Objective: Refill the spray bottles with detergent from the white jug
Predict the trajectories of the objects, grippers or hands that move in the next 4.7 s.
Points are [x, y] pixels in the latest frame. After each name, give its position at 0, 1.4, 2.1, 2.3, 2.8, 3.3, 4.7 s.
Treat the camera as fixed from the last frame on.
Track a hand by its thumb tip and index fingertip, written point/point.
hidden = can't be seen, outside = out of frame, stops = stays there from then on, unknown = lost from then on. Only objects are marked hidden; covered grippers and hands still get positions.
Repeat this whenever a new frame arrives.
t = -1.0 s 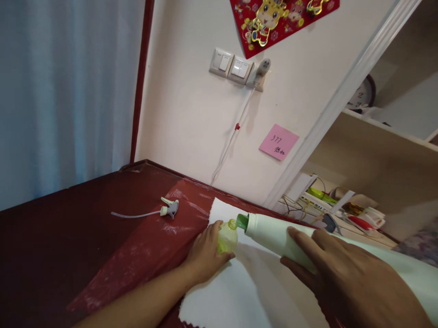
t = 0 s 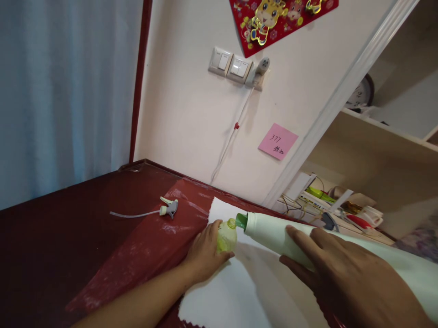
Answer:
white detergent jug: [349, 263] [346, 262] [346, 262] [346, 261] [347, 261] [347, 260] [273, 218]
right hand: [295, 254]/[291, 238] [295, 252]/[289, 238] [295, 253]/[288, 238] [295, 252]/[288, 237] [298, 252]/[290, 238] [296, 252]/[290, 237] [287, 201]/[294, 200]

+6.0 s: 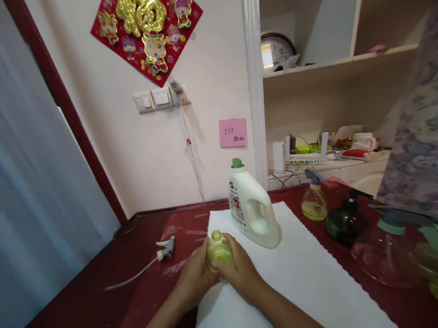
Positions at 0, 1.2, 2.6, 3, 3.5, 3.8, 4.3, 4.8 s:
grey trigger spray head with tube: [167, 249] hidden [205, 218] [209, 218] [210, 218] [212, 218] [214, 218] [216, 221]
right hand: [217, 264]/[222, 234] [217, 267]/[222, 231] [215, 269]/[222, 232] [214, 270]/[222, 231] [215, 269]/[222, 231] [214, 269]/[222, 231] [214, 269]/[222, 232] [228, 246]/[230, 221]

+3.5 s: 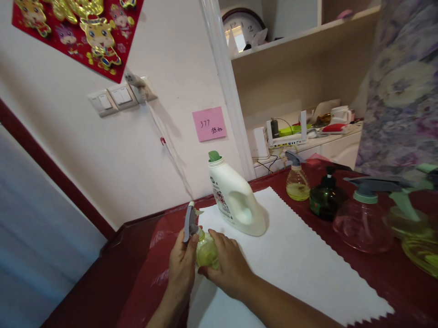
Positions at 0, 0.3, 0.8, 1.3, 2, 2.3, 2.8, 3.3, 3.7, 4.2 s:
round yellow spray bottle: [206, 251] [207, 251] [207, 251] [208, 257] [207, 261] [206, 263] [207, 264] [203, 262] [205, 257] [205, 257]
grey trigger spray head with tube: [191, 221] [192, 221] [195, 220] [195, 224] [188, 232] [190, 232] [191, 233] [189, 232] [190, 228] [191, 228]
right hand: [202, 272]/[208, 231] [202, 272]/[208, 231] [202, 272]/[208, 232] [212, 246]/[212, 221] [195, 227]/[199, 227] [196, 227]/[200, 228] [197, 226]/[200, 228] [194, 227]/[198, 226] [190, 227]/[194, 223] [202, 229]/[197, 207]

